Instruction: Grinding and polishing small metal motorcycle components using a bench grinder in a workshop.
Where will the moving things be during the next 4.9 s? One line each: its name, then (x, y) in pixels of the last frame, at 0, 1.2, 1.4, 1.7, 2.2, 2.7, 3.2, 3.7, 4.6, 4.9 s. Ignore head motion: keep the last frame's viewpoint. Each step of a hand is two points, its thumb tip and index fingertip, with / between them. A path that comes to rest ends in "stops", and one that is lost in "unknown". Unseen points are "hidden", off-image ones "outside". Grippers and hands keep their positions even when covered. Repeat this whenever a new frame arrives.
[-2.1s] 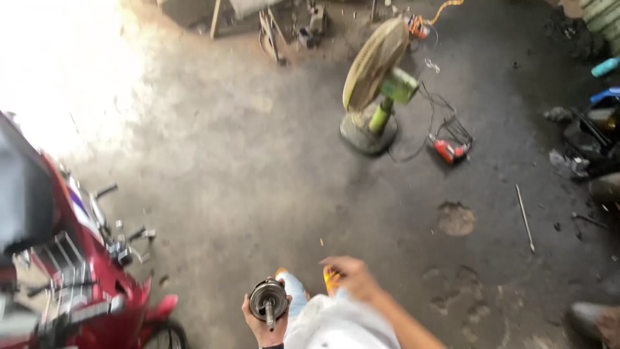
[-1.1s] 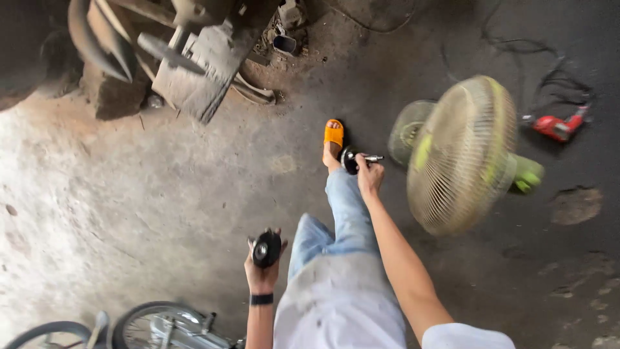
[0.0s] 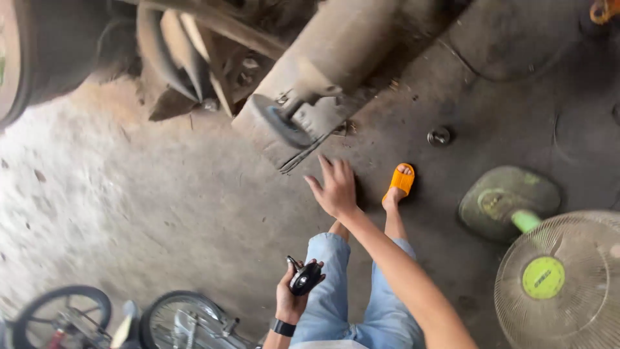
crankshaft half (steel disc with stepped shaft): (304, 277) (370, 222) (426, 223) (472, 193) (454, 134) (475, 67) (481, 3) outside outside outside
left hand: (291, 261)/(301, 266) (365, 209)/(366, 211) (424, 208)/(420, 214) (471, 181)/(474, 184) (463, 123)/(470, 112) (461, 78)/(465, 52) (458, 19)/(459, 4) (466, 21)/outside outside (473, 15)/outside
right hand: (306, 175)/(319, 156) (404, 223)/(409, 210) (429, 236)/(438, 214) (467, 205)/(484, 183) (461, 126)/(462, 115) (496, 56)/(481, 64) outside outside outside outside

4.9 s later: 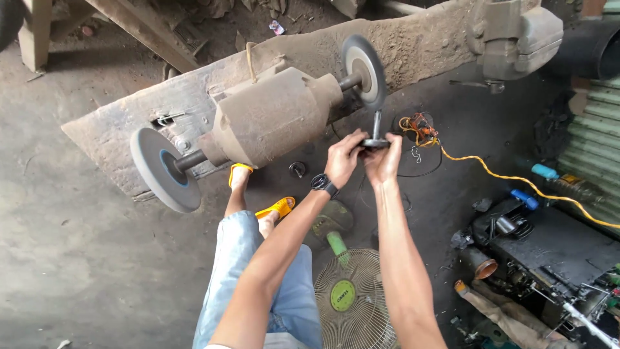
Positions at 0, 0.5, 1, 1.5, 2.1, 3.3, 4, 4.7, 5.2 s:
crankshaft half (steel disc with stepped shaft): (375, 142) (377, 120) (382, 154) (385, 122) (380, 146) (382, 132) (382, 117) (381, 129) (382, 159)
left hand: (361, 145)/(366, 135) (359, 119)/(360, 119) (362, 154)/(374, 148) (363, 125)/(365, 118) (365, 147)/(364, 129) (364, 136)/(369, 125) (364, 122)/(363, 116) (362, 135)/(357, 117) (364, 162)/(374, 153)
right hand: (388, 134)/(374, 134) (391, 107)/(376, 111) (401, 145)/(377, 141) (397, 112)/(384, 116) (396, 134)/(377, 132) (395, 125)/(383, 126) (395, 101)/(381, 104) (396, 115)/(379, 116) (399, 148)/(376, 145)

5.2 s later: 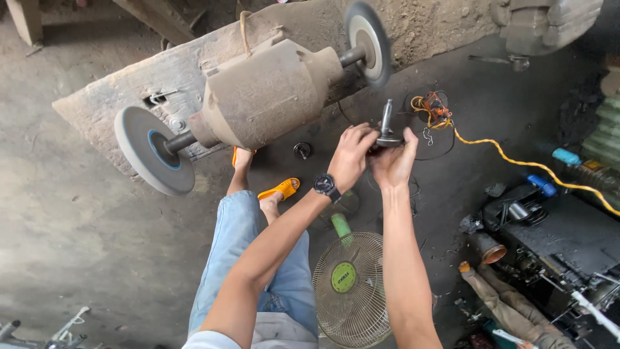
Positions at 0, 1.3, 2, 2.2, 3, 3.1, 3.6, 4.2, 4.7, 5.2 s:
crankshaft half (steel disc with stepped shaft): (387, 139) (393, 94) (383, 89) (389, 81) (389, 83) (387, 88) (387, 85) (401, 85) (367, 146) (375, 100)
left hand: (368, 142)/(379, 133) (374, 114)/(366, 99) (361, 91)/(353, 95) (367, 89)/(357, 92) (371, 87)/(363, 90) (366, 98)/(359, 88) (368, 96)/(362, 92) (383, 88)/(372, 95) (358, 140)/(352, 147) (371, 98)/(370, 95)
right hand: (406, 127)/(382, 124) (393, 103)/(397, 94) (381, 106)/(384, 106) (389, 94)/(393, 96) (383, 103)/(391, 92) (387, 103)/(389, 104) (395, 92)/(395, 96) (395, 102)/(398, 99) (365, 156)/(365, 147) (379, 98)/(376, 105)

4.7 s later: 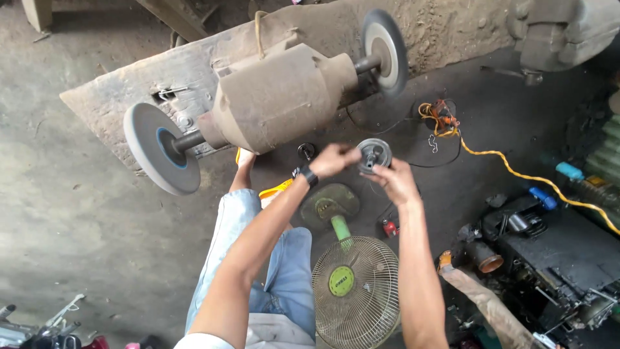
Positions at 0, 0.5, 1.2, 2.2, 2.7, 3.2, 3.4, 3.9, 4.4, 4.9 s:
crankshaft half (steel disc with stepped shaft): (373, 156) (384, 109) (377, 106) (391, 116) (385, 132) (405, 114) (390, 107) (400, 113) (393, 123) (390, 111)
left hand: (364, 149)/(357, 155) (380, 107)/(379, 103) (368, 108)/(366, 111) (380, 116)/(378, 106) (371, 132)/(378, 121) (380, 115)/(390, 111) (368, 108)/(373, 107) (381, 121)/(385, 124) (375, 127)/(377, 127) (375, 112)/(375, 111)
right hand: (370, 167)/(370, 157) (388, 108)/(385, 115) (371, 110)/(376, 117) (388, 118)/(384, 127) (376, 143)/(377, 144) (385, 121)/(404, 107) (370, 112)/(387, 97) (384, 126)/(395, 113) (375, 133)/(383, 123) (374, 118)/(383, 105)

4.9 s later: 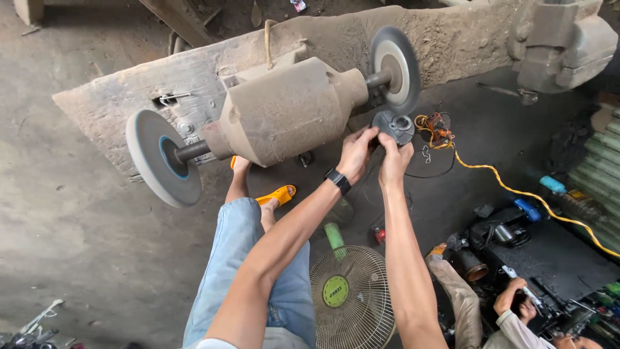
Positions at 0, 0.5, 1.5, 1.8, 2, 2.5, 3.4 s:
crankshaft half (steel disc with stepped shaft): (393, 127) (387, 129) (371, 116) (386, 134) (402, 132) (402, 131) (391, 116)
left hand: (378, 128)/(377, 126) (382, 128)/(376, 123) (381, 136)/(367, 122) (389, 157)/(382, 133) (404, 155)/(398, 129) (401, 155)/(395, 126) (388, 133)/(383, 119)
right hand: (377, 134)/(386, 122) (410, 124)/(392, 119) (379, 121)/(383, 115) (387, 141)/(394, 132) (401, 138)/(410, 128) (398, 138)/(410, 128) (381, 122)/(398, 114)

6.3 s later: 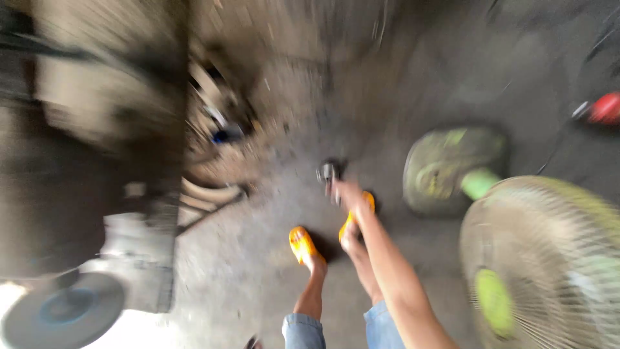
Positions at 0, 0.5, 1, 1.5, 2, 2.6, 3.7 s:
crankshaft half (steel disc with tapered shaft): hidden hidden (322, 242) (244, 174) (175, 90) (180, 118) (155, 78)

